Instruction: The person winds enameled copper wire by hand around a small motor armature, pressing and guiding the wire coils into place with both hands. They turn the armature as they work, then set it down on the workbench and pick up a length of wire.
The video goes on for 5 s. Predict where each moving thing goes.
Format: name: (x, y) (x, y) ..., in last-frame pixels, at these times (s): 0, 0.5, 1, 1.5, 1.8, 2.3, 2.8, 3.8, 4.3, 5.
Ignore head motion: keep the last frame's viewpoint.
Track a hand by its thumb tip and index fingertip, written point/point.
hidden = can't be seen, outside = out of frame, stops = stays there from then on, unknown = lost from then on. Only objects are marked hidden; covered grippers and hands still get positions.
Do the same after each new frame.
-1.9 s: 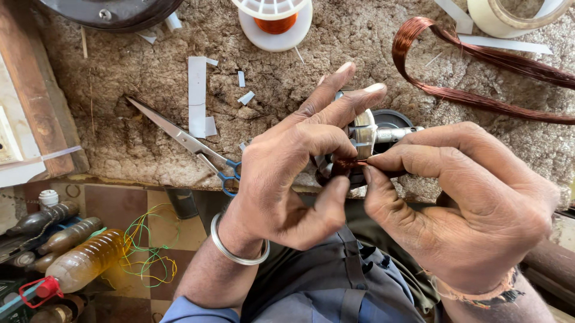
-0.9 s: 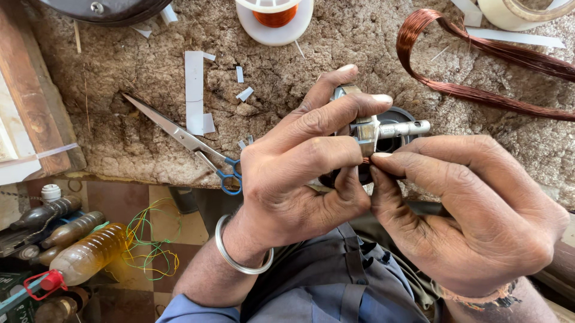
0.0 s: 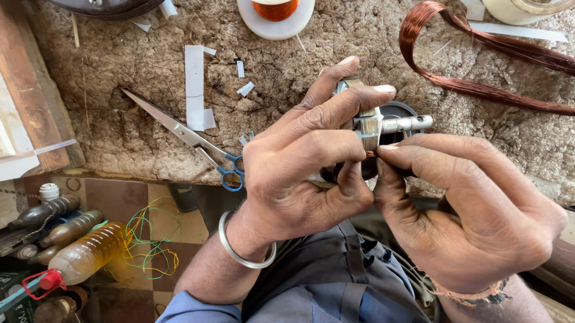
motor armature with shaft and copper winding: (366, 127) (368, 129) (370, 131) (371, 132) (372, 133) (383, 128) (388, 129) (384, 129) (376, 126) (374, 127)
left hand: (369, 149)/(360, 146) (369, 156)/(353, 143) (348, 153)/(344, 147) (352, 154)/(343, 148) (353, 157)/(346, 148) (359, 155)/(351, 146) (355, 154)/(354, 143) (353, 152)/(344, 141) (350, 158)/(361, 148) (354, 167)/(364, 165)
right hand: (385, 156)/(403, 142) (378, 157)/(389, 143) (377, 152)/(391, 141) (384, 165)/(399, 155) (387, 163)/(402, 157) (398, 167)/(413, 161) (400, 171)/(410, 155) (389, 157)/(407, 142) (389, 159)/(404, 149) (376, 167)/(403, 145)

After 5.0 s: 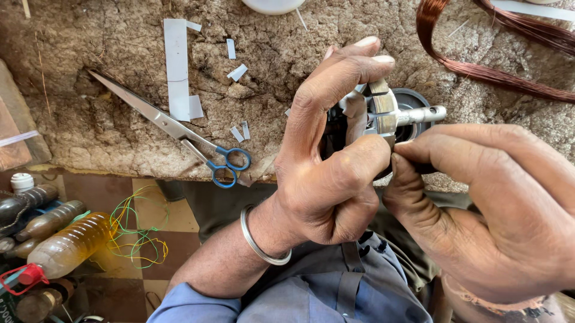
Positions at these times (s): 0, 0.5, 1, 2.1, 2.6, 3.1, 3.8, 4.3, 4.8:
motor armature with shaft and copper winding: (381, 117) (382, 117) (377, 119) (366, 113) stops
small white insulation paper piece: hidden hidden hidden hidden hidden hidden (431, 196) (429, 229) (442, 246)
left hand: (364, 165)/(376, 162) (367, 171)/(375, 165) (362, 164)/(374, 151) (367, 168)/(362, 104) outside/(493, 277) outside (387, 275)/(381, 254) (405, 230)/(402, 228) (433, 263)/(439, 247)
right hand: (387, 164)/(420, 139) (394, 164)/(420, 151) (392, 161)/(417, 145) (534, 193)/(553, 135) outside/(504, 280) outside (466, 192)/(457, 177) (467, 253)/(491, 225) (448, 258)/(472, 239)

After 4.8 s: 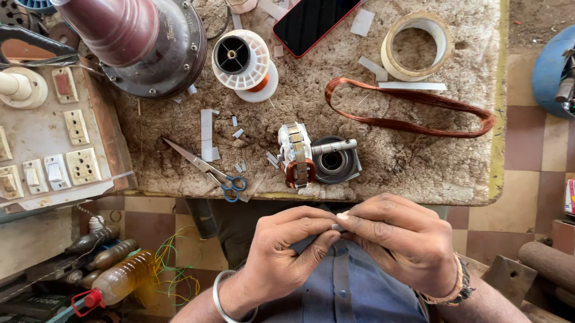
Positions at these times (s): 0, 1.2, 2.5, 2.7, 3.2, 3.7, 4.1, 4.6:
small white insulation paper piece: (338, 224) (316, 205) (314, 170) (313, 169) (312, 164) (327, 175) (298, 216) (205, 207)
left hand: (337, 236)/(338, 226) (305, 214)/(297, 205) (301, 181)/(295, 163) (301, 181)/(295, 162) (302, 180)/(295, 161) (304, 187)/(285, 160) (293, 220)/(281, 204) (200, 212)/(207, 210)
right hand: (347, 233)/(343, 214) (328, 201)/(330, 195) (312, 175)/(328, 173) (310, 173)/(325, 168) (312, 165)/(324, 158) (331, 176)/(339, 165) (307, 212)/(310, 200) (226, 201)/(231, 190)

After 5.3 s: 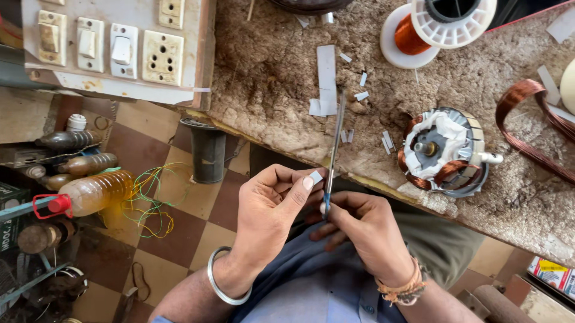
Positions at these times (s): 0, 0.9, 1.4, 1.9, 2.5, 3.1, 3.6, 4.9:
blue-handled scissors: (332, 170) (339, 214) (341, 213) (305, 144) (304, 124) stops
small white insulation paper piece: (315, 178) (318, 171) (319, 174) (284, 152) (304, 164) (383, 211) (462, 257) (480, 186)
left hand: (305, 179)/(311, 178) (311, 171)/(312, 173) (313, 175)/(313, 174) (275, 156)/(282, 157) (292, 168)/(296, 170) (401, 246)/(395, 246) (457, 268)/(447, 255) (467, 182)/(466, 147)
right hand: (328, 206)/(318, 208) (349, 275)/(359, 265) (351, 267)/(363, 263) (318, 198)/(336, 205) (342, 186)/(337, 176) (422, 259)/(438, 239) (457, 263)/(482, 248) (480, 194)/(502, 182)

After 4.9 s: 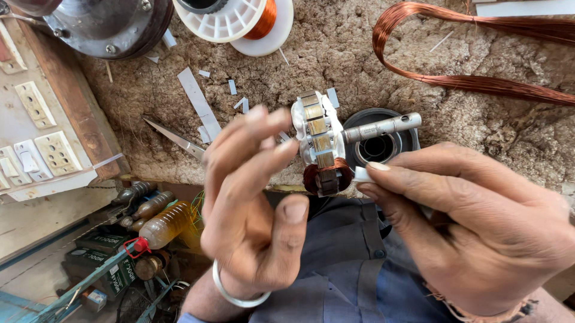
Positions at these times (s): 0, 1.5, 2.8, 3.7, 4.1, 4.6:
small white insulation paper piece: (363, 174) (344, 167) (337, 162) (338, 165) stops
left hand: (303, 194)/(294, 146) (319, 162)/(331, 119) (320, 164)/(332, 121) (316, 166)/(332, 123) (317, 168)/(333, 128) (317, 167)/(333, 128)
right hand: (373, 182)/(383, 164) (348, 183)/(358, 167) (356, 180)/(363, 162) (354, 183)/(349, 157) (354, 186)/(358, 159) (352, 186)/(358, 161)

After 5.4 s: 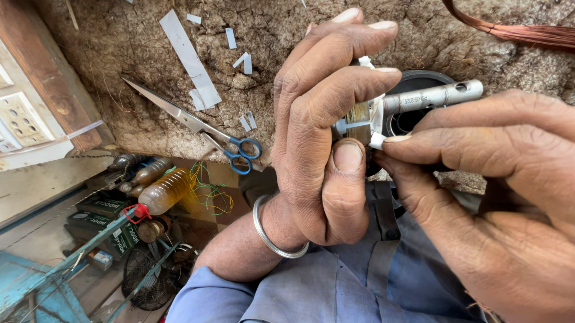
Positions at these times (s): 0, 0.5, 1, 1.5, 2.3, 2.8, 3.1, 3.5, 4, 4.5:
left hand: (346, 141)/(369, 80) (345, 142)/(369, 80) (346, 143)/(369, 80) (342, 151)/(371, 80) (330, 157)/(368, 75) (336, 148)/(375, 70) (335, 148)/(373, 76) (335, 150)/(370, 79) (337, 153)/(371, 72) (340, 153)/(374, 74)
right hand: (394, 161)/(408, 138) (393, 155)/(397, 133) (391, 149)/(401, 127) (392, 152)/(390, 133) (392, 158)/(407, 140) (392, 155)/(402, 139) (390, 147)/(398, 134) (379, 171)/(410, 131) (377, 163)/(411, 143) (383, 159)/(412, 151)

